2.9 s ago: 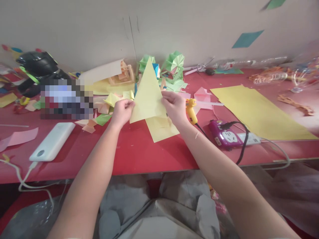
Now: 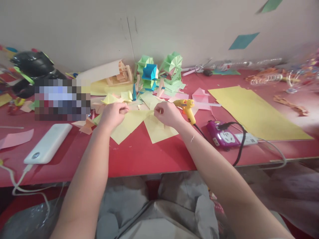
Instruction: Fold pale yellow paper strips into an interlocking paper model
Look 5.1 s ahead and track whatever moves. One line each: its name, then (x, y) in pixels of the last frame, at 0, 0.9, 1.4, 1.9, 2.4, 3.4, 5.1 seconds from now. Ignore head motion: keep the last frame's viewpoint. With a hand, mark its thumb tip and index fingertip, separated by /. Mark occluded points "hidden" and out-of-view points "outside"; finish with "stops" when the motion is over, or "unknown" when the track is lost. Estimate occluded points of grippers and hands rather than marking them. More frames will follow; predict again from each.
pale yellow folded paper: (129, 123) (134, 130) (142, 117) (146, 107) (143, 97) (144, 97) (139, 104)
left hand: (127, 111)/(129, 113) (140, 113)/(140, 113) (127, 112)/(126, 112) (126, 107)/(125, 107) (130, 102)/(125, 101) (136, 101)/(137, 97) unknown
right hand: (157, 113)/(155, 115) (151, 111)/(148, 115) (161, 99)/(158, 102) (166, 89)/(165, 94) (158, 93)/(164, 85) (148, 110)/(144, 98) (154, 100)/(157, 103)

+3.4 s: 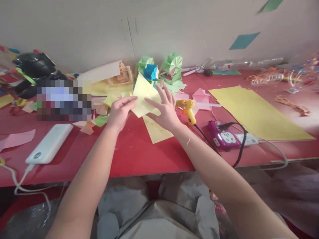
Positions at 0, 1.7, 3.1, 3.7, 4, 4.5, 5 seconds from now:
pale yellow folded paper: (144, 97) (139, 104) (146, 107) (142, 108) (141, 110) (139, 121) (138, 121)
right hand: (149, 110)/(145, 98) (154, 101)/(157, 103) (149, 108)/(150, 102) (153, 106)/(155, 105) (155, 108)/(154, 102) (148, 115)/(142, 114) (145, 114)/(144, 114)

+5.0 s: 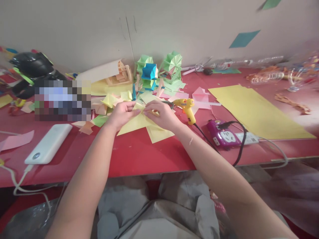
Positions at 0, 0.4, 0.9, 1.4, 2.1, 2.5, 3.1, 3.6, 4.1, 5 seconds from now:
pale yellow folded paper: (137, 120) (150, 120) (152, 127) (153, 125) (153, 124) (153, 121) (154, 118) (154, 118) (154, 118) (150, 121)
left hand: (146, 110)/(143, 108) (147, 118)/(146, 111) (148, 116)/(145, 117) (148, 116)/(145, 113) (147, 116)/(145, 112) (142, 107)/(143, 107) (144, 109)/(144, 107) (144, 109)/(145, 107) (144, 108)/(146, 108) (144, 113)/(142, 113)
right hand: (144, 113)/(143, 113) (148, 108)/(151, 109) (142, 114)/(154, 116) (144, 107)/(155, 113) (145, 107)/(154, 112) (147, 105)/(149, 106) (148, 104)/(150, 106) (146, 104)/(151, 105) (148, 101)/(152, 106) (150, 104)/(155, 112)

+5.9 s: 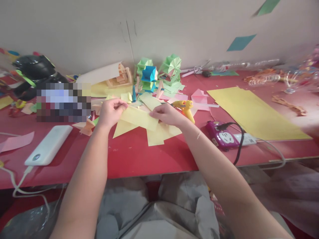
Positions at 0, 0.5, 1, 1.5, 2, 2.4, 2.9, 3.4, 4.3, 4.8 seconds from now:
pale yellow folded paper: (138, 119) (137, 117) (139, 119) (141, 120) (140, 116) (142, 125) (132, 117) (139, 114) (152, 128) (153, 128)
left hand: (129, 105)/(128, 107) (127, 104)/(125, 107) (138, 110)/(139, 109) (130, 113)/(130, 115) (134, 107)/(133, 107) (145, 113)/(145, 114) (127, 107)/(126, 107) (134, 117)/(128, 95) (144, 122)/(149, 116) (143, 123)/(151, 116)
right hand: (149, 114)/(158, 120) (150, 106)/(159, 114) (148, 110)/(151, 116) (152, 108)/(152, 112) (154, 106)/(154, 110) (150, 115)/(149, 118) (151, 115)/(148, 109) (147, 116)/(146, 112) (154, 112)/(154, 112) (159, 116)/(157, 115)

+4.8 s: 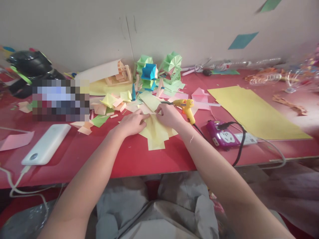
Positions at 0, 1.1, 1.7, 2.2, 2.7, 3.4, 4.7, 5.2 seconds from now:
pale yellow folded paper: (153, 127) (150, 122) (150, 120) (148, 118) (146, 115) (147, 114) (146, 113) (148, 102)
left hand: (143, 122)/(150, 115) (144, 118)/(144, 119) (143, 117)/(143, 115) (143, 119)/(139, 124) (141, 117)/(139, 119) (143, 120)/(135, 122) (151, 120)/(154, 100) (152, 110)/(145, 94)
right hand: (159, 115)/(157, 114) (156, 114)/(156, 110) (153, 115)/(158, 112) (156, 119)/(156, 115) (150, 118)/(156, 114) (153, 123)/(157, 118) (147, 102)/(151, 112) (144, 108)/(154, 112)

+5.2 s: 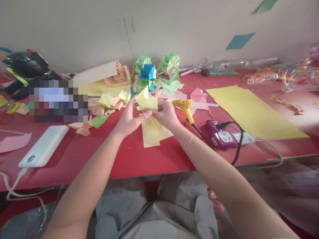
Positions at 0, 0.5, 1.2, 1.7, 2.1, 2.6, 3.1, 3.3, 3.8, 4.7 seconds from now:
pale yellow folded paper: (147, 103) (145, 111) (142, 110) (147, 118) (142, 111) (143, 121) (140, 117) (140, 115) (133, 107) (138, 95)
left hand: (151, 111)/(144, 94) (144, 111)/(138, 99) (138, 108)/(134, 101) (132, 105)/(135, 116) (143, 112)/(137, 101) (146, 108)/(144, 103) (146, 107)/(139, 101) (144, 104)/(137, 99) (135, 97)/(129, 92) (142, 108)/(138, 100)
right hand: (142, 108)/(153, 112) (147, 101)/(152, 108) (147, 107)/(151, 106) (158, 106)/(159, 108) (156, 91)/(153, 98) (142, 109)/(151, 113) (137, 121)/(145, 118) (138, 121)/(141, 118) (136, 121)/(139, 116) (141, 111)/(145, 112)

